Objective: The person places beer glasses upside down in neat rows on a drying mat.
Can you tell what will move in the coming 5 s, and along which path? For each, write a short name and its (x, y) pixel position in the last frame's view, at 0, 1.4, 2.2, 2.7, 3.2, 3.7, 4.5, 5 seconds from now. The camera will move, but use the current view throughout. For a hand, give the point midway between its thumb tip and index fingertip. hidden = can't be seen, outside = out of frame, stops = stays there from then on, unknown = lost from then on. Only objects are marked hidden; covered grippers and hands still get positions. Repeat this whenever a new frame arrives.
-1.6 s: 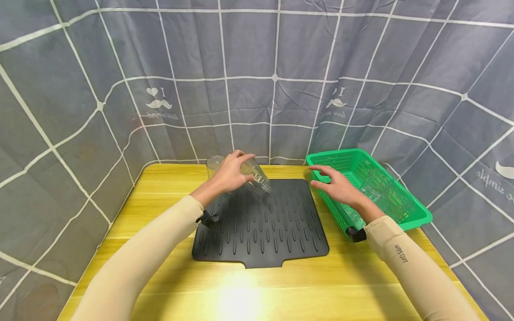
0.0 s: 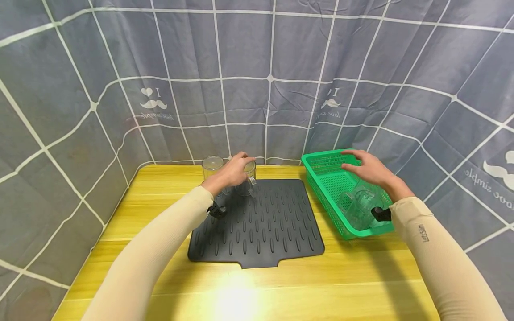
left hand: (250, 168) (250, 167) (256, 167) (255, 165) (253, 166) (252, 174) (239, 206) (234, 223)
right hand: (338, 158) (356, 165) (356, 172) (358, 176) stops

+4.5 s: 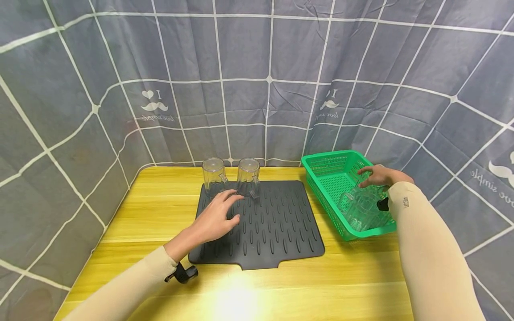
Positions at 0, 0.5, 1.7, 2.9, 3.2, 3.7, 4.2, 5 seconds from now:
clear glass beer mug: (361, 191) (361, 191) (361, 190) (352, 176) (348, 170) (340, 165) (325, 165) (310, 172)
left hand: (239, 207) (234, 223) (234, 238) (234, 238) unknown
right hand: (356, 181) (356, 180) (356, 179) (349, 162) (346, 156) (344, 152) (335, 152) (323, 160)

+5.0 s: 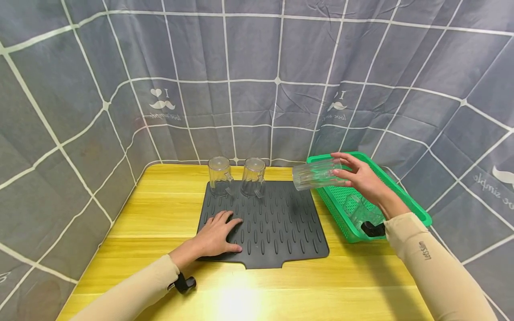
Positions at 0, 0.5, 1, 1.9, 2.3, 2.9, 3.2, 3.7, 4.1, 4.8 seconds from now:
clear glass beer mug: (316, 174) (308, 181) (299, 188) (285, 198) (284, 201) (289, 199) (289, 196) (287, 190) (285, 184) (287, 174)
left hand: (239, 234) (244, 225) (252, 217) (263, 199) (267, 200) (272, 197) (273, 193) (276, 183) (277, 177) (283, 165)
right hand: (330, 163) (320, 170) (313, 176) (298, 187) (297, 189) (302, 188) (304, 188) (312, 186) (321, 187) (340, 189)

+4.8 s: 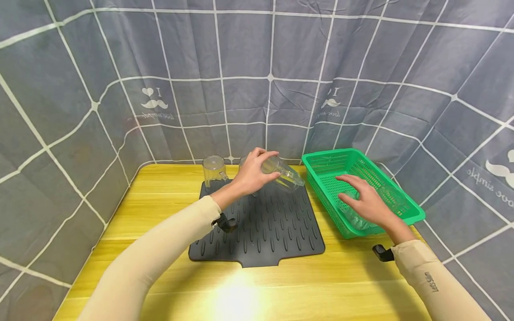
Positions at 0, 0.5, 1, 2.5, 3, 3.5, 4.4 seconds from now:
left hand: (277, 163) (283, 158) (287, 156) (288, 163) stops
right hand: (334, 186) (339, 190) (340, 194) (342, 199) stops

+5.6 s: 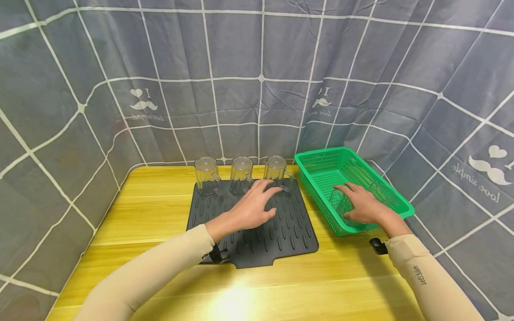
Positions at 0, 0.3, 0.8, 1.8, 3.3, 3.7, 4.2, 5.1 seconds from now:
clear glass beer mug: (348, 209) (348, 209) (348, 209) (349, 208) (344, 192) (342, 184) (327, 181) (293, 193)
left hand: (277, 199) (270, 211) (263, 226) (254, 237) (253, 237) (251, 234) (248, 228) (247, 209)
right hand: (336, 201) (337, 202) (337, 201) (336, 200) (344, 178) (345, 170) (336, 167) (303, 178)

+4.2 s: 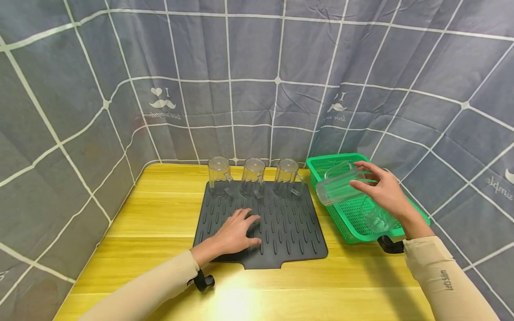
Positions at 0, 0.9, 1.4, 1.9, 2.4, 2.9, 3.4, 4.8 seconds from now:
clear glass beer mug: (341, 185) (305, 196) (288, 203) (274, 208) (268, 211) (262, 213) (257, 212) (220, 210)
left hand: (258, 229) (258, 209) (258, 205) (258, 205) (256, 209) (251, 210) (244, 210) (211, 205)
right hand: (350, 172) (316, 181) (298, 190) (286, 197) (281, 200) (275, 202) (275, 203) (312, 186)

